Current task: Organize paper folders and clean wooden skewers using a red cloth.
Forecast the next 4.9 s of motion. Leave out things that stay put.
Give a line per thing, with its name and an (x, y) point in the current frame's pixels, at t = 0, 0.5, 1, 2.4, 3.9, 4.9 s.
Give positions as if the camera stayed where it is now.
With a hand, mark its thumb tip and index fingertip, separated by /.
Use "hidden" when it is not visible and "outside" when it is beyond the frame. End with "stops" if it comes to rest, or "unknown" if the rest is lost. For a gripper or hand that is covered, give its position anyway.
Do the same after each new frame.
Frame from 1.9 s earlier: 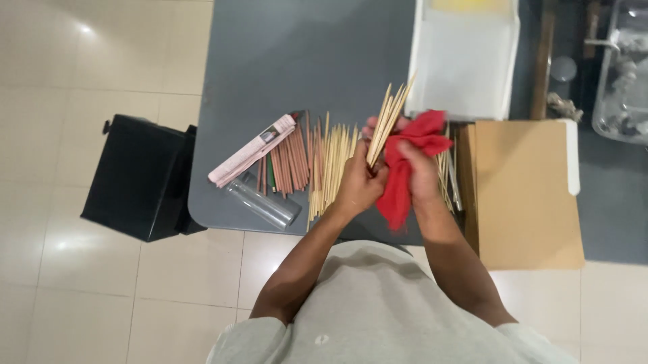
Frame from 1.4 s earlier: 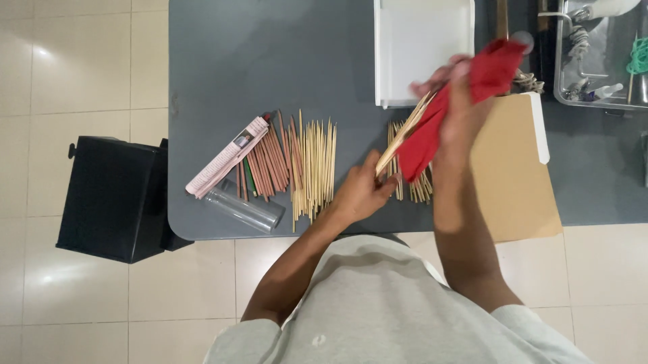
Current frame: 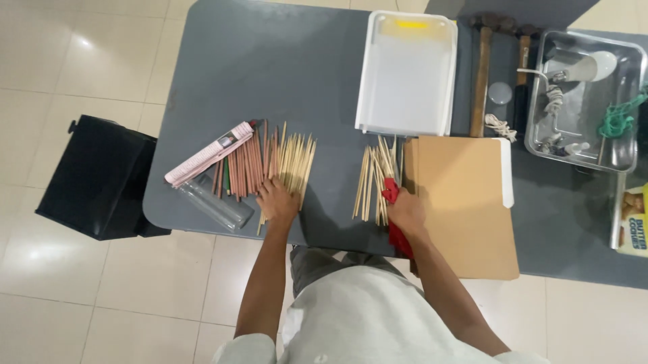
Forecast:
red cloth: (395, 217) (389, 216) (361, 214) (384, 191) (358, 204) (372, 201)
small bunch of wooden skewers: hidden hidden hidden (387, 167) (334, 190) (372, 175)
left hand: (298, 191)/(275, 175) (302, 192)/(284, 179) (297, 188)/(289, 187) (383, 203)/(374, 176) (344, 192)/(347, 203) (373, 223)/(373, 201)
right hand: (392, 203)/(398, 194) (389, 196)/(399, 192) (358, 190)/(370, 188) (373, 160)/(375, 157) (354, 183)/(351, 168) (372, 163)/(369, 162)

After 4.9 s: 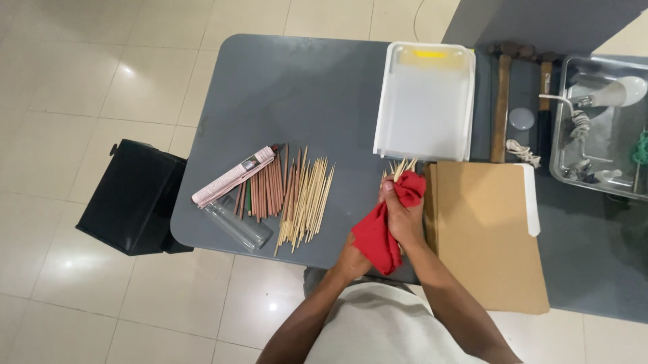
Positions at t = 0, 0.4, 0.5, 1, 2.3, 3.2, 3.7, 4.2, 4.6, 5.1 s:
red cloth: (385, 222) (391, 185) (384, 183) (312, 217) (405, 255) (449, 249) (422, 253) (421, 254) (423, 250) (420, 243)
small bunch of wooden skewers: (385, 197) (364, 189) (328, 174) (319, 170) (365, 199) hidden hidden hidden hidden hidden
pile of wooden skewers: (392, 201) (392, 201) (392, 201) (392, 201) (392, 201) (407, 200) (405, 201) (406, 203) stops
left hand: (386, 244)/(386, 222) (347, 223)/(350, 224) (331, 212)/(333, 223) (294, 214)/(300, 204) (339, 169)/(356, 184) (409, 213)/(388, 194) (403, 222)/(388, 214) (399, 224)/(392, 214) (397, 219)/(395, 204) (327, 205)/(311, 194)
right hand: (384, 185)/(382, 184) (406, 150)/(405, 141) (395, 149)/(392, 137) (304, 188)/(305, 186) (408, 222)/(400, 224) (441, 220)/(443, 217) (412, 230)/(417, 220) (411, 230)/(417, 214) (415, 228)/(413, 213) (411, 218)/(416, 214)

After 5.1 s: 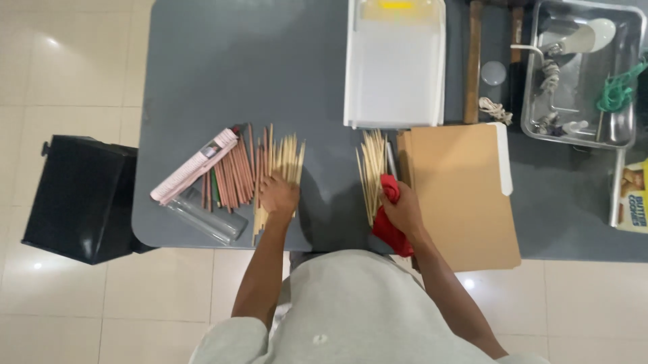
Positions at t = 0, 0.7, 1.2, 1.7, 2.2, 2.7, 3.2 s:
red cloth: (390, 216) (329, 230) (316, 217) (302, 207) (298, 171) (334, 165) (323, 226)
small bunch of wooden skewers: hidden (275, 179) (269, 160) (247, 165) (304, 136) (318, 166) (340, 188)
left hand: (294, 184)/(276, 175) (286, 182)/(278, 182) (275, 164)/(276, 172) (276, 160)/(270, 168) (283, 157)/(295, 157) (302, 184)/(307, 183) (326, 198)/(331, 209)
right hand: (379, 193)/(384, 187) (314, 206)/(322, 200) (310, 190)/(311, 188) (307, 172)/(293, 167) (304, 147)/(296, 129) (349, 134)/(357, 122) (324, 196)/(323, 190)

